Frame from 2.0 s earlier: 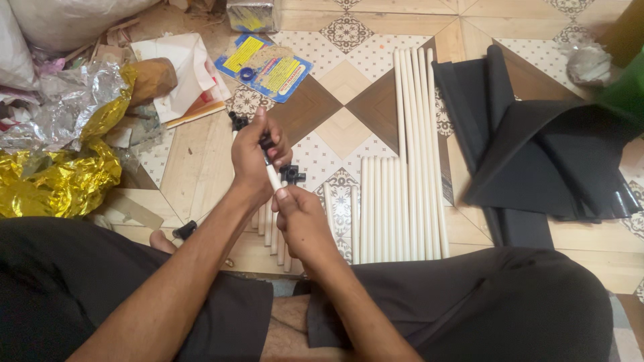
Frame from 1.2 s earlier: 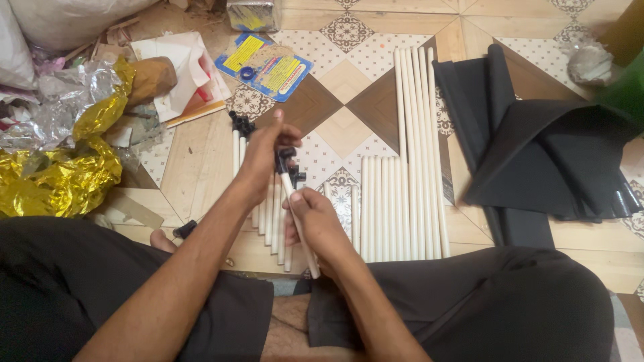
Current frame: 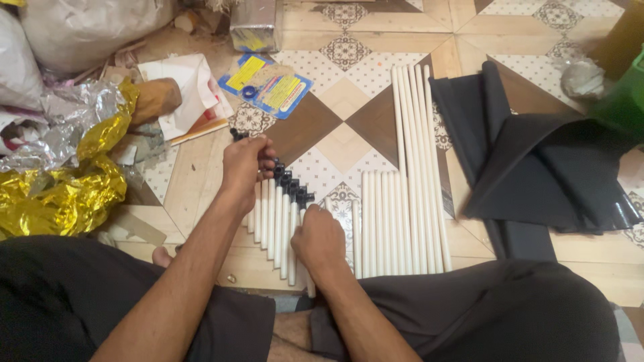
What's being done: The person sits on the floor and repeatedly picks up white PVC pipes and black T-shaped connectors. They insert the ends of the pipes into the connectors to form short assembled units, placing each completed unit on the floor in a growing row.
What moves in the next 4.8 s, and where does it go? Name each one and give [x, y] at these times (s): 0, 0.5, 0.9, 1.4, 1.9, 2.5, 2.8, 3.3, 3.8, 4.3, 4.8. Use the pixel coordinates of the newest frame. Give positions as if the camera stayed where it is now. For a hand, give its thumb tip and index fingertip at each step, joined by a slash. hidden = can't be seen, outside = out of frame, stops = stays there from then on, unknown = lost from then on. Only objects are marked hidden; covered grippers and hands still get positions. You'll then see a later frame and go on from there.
short white PVC pipe: [306, 253] [309, 239] [311, 240] [308, 235] stops
black plastic connector: [304, 199] [311, 181] [316, 181] [310, 179] stops
short white PVC pipe: hidden hidden hidden hidden [338, 209] [329, 185] [333, 186] [334, 184] [332, 184] [325, 186] [329, 249]
black plastic connector: hidden hidden [197, 246] [197, 241] [211, 197] [282, 152] [294, 146] [300, 147] [312, 147] [317, 150] [326, 190]
left hand: [262, 139]/[269, 146] [259, 132]/[267, 139] [236, 143]/[236, 147] [189, 253]/[181, 248] [207, 210]/[209, 196] [281, 168]/[285, 140] [292, 162]/[298, 131] [298, 153]/[299, 140] [309, 153]/[312, 141] [314, 157]/[317, 143] [292, 180]/[290, 169]
right hand: [301, 228]/[311, 221] [303, 226]/[312, 217] [308, 223]/[316, 220] [339, 214]/[348, 217] [333, 227]/[341, 225] [318, 192]/[320, 194] [324, 188]/[326, 187] [326, 187]/[329, 182] [326, 186]/[329, 188] [324, 189]/[314, 201] [324, 220]/[330, 226]

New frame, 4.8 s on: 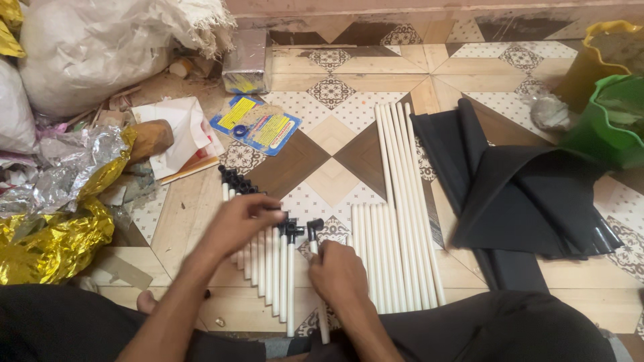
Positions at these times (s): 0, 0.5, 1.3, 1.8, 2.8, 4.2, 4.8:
short white PVC pipe: [319, 290] [314, 297] [306, 284] [299, 288] stops
black plastic connector: [314, 228] [304, 239] [301, 226] stops
short white PVC pipe: [350, 241] [350, 241] [350, 241] [350, 241] [330, 256] [306, 264] [302, 268]
black plastic connector: [205, 294] [195, 295] [206, 277] [266, 229] [283, 217] [282, 200] [279, 200]
left hand: [281, 219]/[278, 208] [198, 273]/[187, 272] [198, 264]/[193, 269] [256, 223]/[262, 220] [271, 207]/[279, 202] [276, 201]/[281, 184] [273, 203]/[281, 181]
right hand: [313, 258]/[320, 263] [301, 266]/[313, 274] [300, 257]/[314, 256] [309, 253]/[315, 249] [331, 262]/[337, 261] [304, 238]/[306, 236] [301, 238]/[303, 236]

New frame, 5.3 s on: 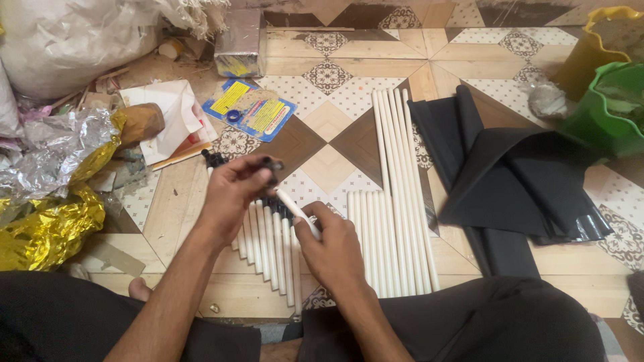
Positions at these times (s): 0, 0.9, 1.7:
short white PVC pipe: [304, 218] [332, 199] [325, 202]
black plastic connector: [272, 169] [297, 193] [293, 178]
left hand: [267, 175]/[273, 162] [290, 188]/[300, 186] [282, 178]/[292, 166]
right hand: [299, 218]/[302, 218] [308, 200]/[303, 197] [323, 193]/[304, 212]

